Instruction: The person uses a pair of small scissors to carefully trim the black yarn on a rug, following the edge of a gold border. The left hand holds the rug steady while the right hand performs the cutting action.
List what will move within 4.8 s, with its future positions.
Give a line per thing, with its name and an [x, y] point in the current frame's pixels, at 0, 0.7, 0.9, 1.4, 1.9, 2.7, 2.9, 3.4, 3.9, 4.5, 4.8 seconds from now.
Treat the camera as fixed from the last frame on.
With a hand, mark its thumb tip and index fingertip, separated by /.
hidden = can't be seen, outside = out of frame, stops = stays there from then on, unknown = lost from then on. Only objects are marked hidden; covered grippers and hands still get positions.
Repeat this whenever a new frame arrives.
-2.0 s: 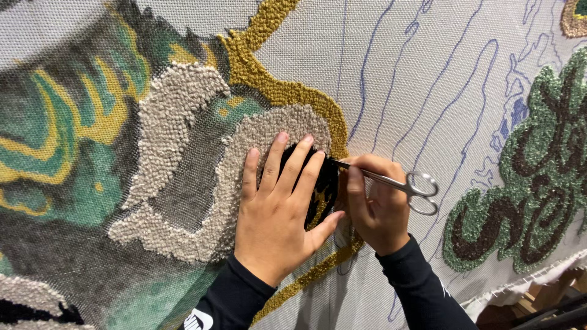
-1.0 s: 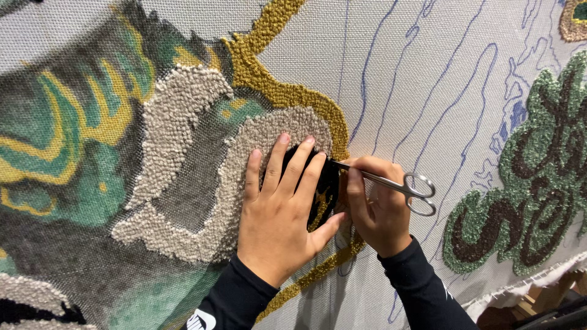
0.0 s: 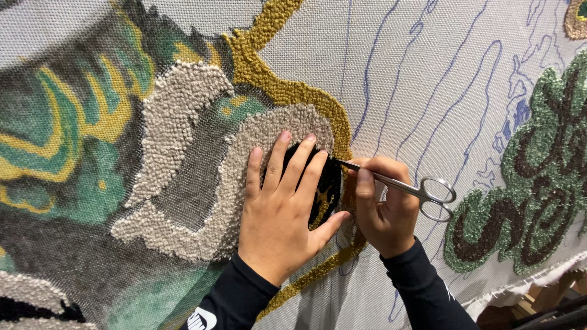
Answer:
small silver scissors: [400, 185] [391, 181] [409, 187] [395, 184] [402, 188] [398, 184] [405, 186] [409, 182] [411, 182] [413, 185] [399, 183]
left hand: [346, 216]/[321, 152] [344, 216]/[321, 153] [346, 215]/[321, 153] [345, 216]/[322, 152] [345, 215]/[323, 154] [341, 217]/[333, 164] stops

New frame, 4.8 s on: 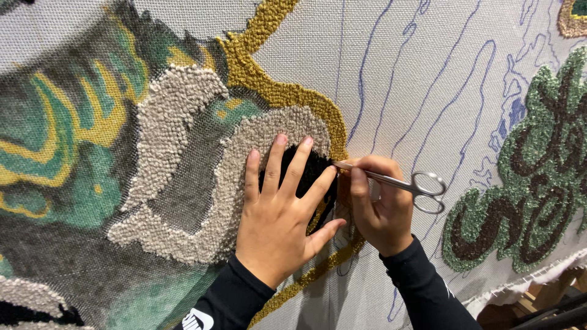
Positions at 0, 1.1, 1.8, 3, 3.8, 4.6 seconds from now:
small silver scissors: [394, 182] [397, 185] [398, 187] [430, 196] [406, 180] [405, 178]
left hand: [342, 224]/[332, 166] [342, 224]/[331, 169] [343, 231]/[336, 176] [362, 222]/[345, 175] [359, 219]/[335, 169] [355, 220]/[320, 167]
right hand: [356, 173]/[358, 164] [360, 173]/[361, 165] [360, 173]/[364, 164] [406, 191]/[400, 179] [368, 178]/[368, 165] [369, 176]/[368, 164]

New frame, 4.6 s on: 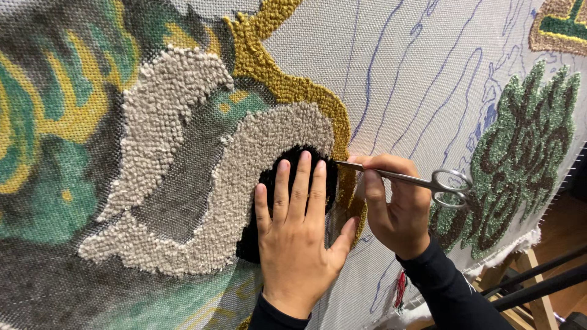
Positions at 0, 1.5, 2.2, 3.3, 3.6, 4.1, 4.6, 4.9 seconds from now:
small silver scissors: [408, 179] [408, 179] [401, 180] [409, 188] [403, 186] [413, 190] [397, 186] [413, 189]
right hand: [370, 175]/[370, 163] [368, 172]/[368, 162] [362, 172]/[364, 163] [371, 178]/[371, 170] [364, 177]/[365, 168] [375, 180]/[375, 172] [359, 177]/[359, 167] [374, 178]/[373, 169]

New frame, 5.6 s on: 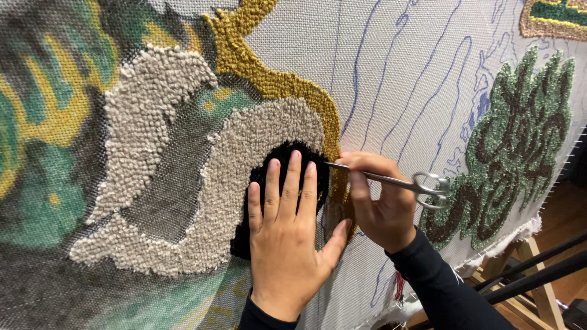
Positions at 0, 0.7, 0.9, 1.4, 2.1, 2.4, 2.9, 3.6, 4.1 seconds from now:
small silver scissors: [393, 182] [399, 182] [389, 180] [396, 187] [378, 187] [393, 184] [397, 187] [391, 185] [395, 188]
right hand: [355, 171]/[354, 162] [360, 172]/[360, 163] [352, 170]/[351, 162] [358, 178]/[359, 168] [343, 176]/[341, 167] [357, 175]/[355, 166] [358, 175]/[357, 167] [352, 174]/[351, 166] [357, 178]/[356, 169]

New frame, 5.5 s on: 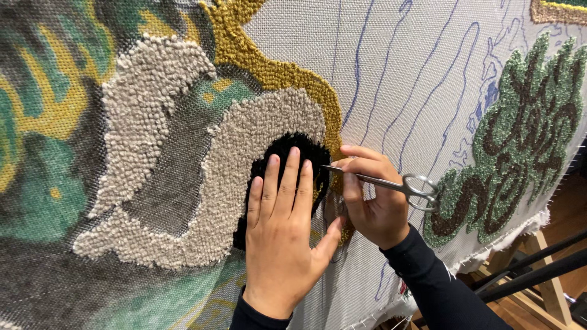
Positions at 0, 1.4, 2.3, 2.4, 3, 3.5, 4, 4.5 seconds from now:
small silver scissors: [385, 183] [385, 187] [388, 188] [384, 187] [383, 185] [388, 189] [376, 188] [415, 193]
right hand: [349, 171]/[348, 165] [349, 175]/[348, 168] [352, 176]/[352, 169] [349, 173]/[349, 165] [347, 172]/[346, 163] [353, 179]/[352, 171] [342, 179]/[339, 170] [377, 185]/[373, 174]

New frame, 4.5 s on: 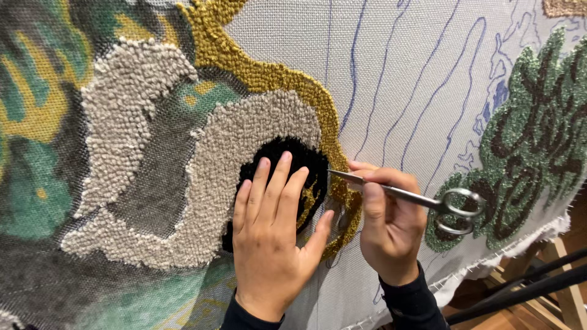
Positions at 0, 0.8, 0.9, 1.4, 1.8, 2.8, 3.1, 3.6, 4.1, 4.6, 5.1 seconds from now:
small silver scissors: [413, 197] [374, 195] [389, 195] [377, 196] [394, 195] [391, 196] [373, 196] [385, 195] [390, 197] stops
left hand: [328, 215]/[300, 166] [337, 226]/[312, 169] stops
right hand: [372, 187]/[369, 174] [338, 183]/[335, 169] [349, 180]/[349, 170] [340, 183]/[338, 170] [355, 183]/[355, 172] [353, 185]/[352, 175] [337, 184]/[335, 172] [346, 182]/[345, 174] [350, 183]/[350, 174] stops

